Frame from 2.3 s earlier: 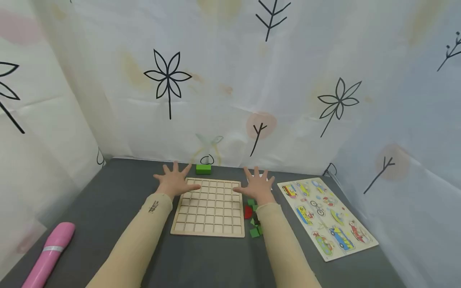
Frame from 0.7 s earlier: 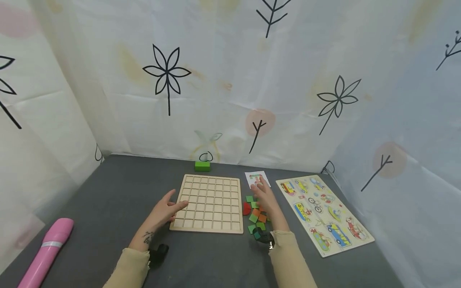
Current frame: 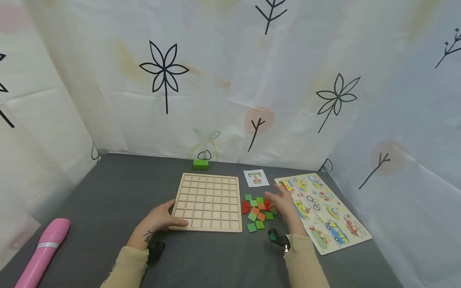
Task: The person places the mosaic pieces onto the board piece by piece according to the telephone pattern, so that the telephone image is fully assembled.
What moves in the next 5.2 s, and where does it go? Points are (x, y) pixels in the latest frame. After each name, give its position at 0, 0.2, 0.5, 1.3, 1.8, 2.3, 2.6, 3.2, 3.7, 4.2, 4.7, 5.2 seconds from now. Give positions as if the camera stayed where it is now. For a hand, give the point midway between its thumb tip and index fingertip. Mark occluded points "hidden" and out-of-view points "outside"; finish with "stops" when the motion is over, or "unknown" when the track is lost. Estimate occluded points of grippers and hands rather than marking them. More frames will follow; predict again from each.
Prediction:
green square tile: (274, 211) (274, 211) (274, 210) (262, 192) (230, 189) (225, 192) stops
red quarter-circle tile: (267, 202) (267, 202) (267, 202) (267, 202) (267, 202) (267, 202) (267, 202) (267, 202) (267, 202) (269, 202) (248, 180) (229, 182)
right hand: (269, 190) (274, 203) (278, 214) (261, 196) (230, 190) (225, 193) (225, 192) (258, 188) (266, 204) (268, 205) (245, 183) (228, 183)

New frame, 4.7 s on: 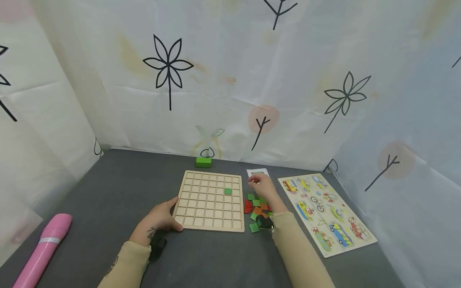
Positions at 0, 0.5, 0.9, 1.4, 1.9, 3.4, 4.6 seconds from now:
red quarter-circle tile: (251, 179) (232, 181) (228, 184) stops
lime green square tile: (271, 214) (271, 214) (271, 214) (271, 214) (271, 214) (274, 207) (223, 180)
right hand: (248, 183) (231, 182) (227, 184) (226, 184) (250, 184) (273, 212) (222, 182)

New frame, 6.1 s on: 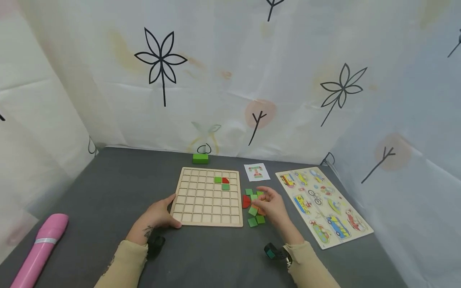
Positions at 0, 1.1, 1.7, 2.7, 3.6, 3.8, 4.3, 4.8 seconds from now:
lime green square tile: (261, 219) (262, 220) (241, 192) (211, 178) stops
right hand: (253, 196) (261, 224) (239, 194) (209, 178) (214, 173) (226, 180) (247, 216) (252, 226)

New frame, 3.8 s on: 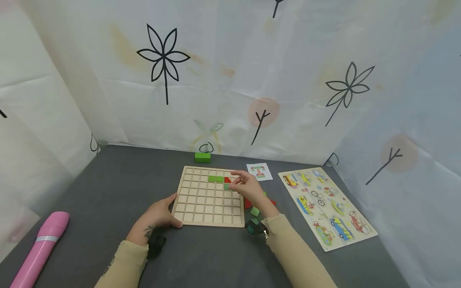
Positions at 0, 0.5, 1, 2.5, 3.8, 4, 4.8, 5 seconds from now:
green square tile: (254, 223) (254, 223) (255, 223) (213, 174) (203, 178) stops
right hand: (228, 180) (249, 217) (253, 226) (211, 173) (203, 171) (214, 167) (269, 200) (270, 202)

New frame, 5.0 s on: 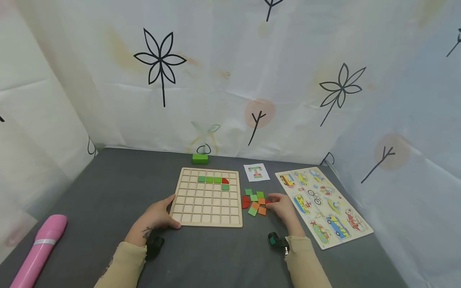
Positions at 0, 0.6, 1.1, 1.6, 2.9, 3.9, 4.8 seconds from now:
red quarter-circle tile: (268, 202) (269, 198) (232, 172) (206, 164) (193, 179) stops
right hand: (267, 202) (266, 201) (229, 174) (201, 168) (191, 176) (199, 173) (256, 190)

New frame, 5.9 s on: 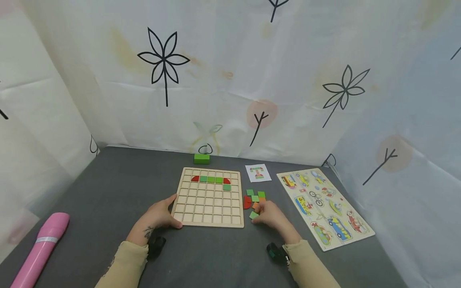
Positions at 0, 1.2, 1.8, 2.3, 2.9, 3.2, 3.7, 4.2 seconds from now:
light green square tile: (254, 215) (199, 182) (195, 184) stops
right hand: (253, 220) (197, 182) (192, 183) (195, 181) (246, 188) (264, 202) (265, 213) (262, 206)

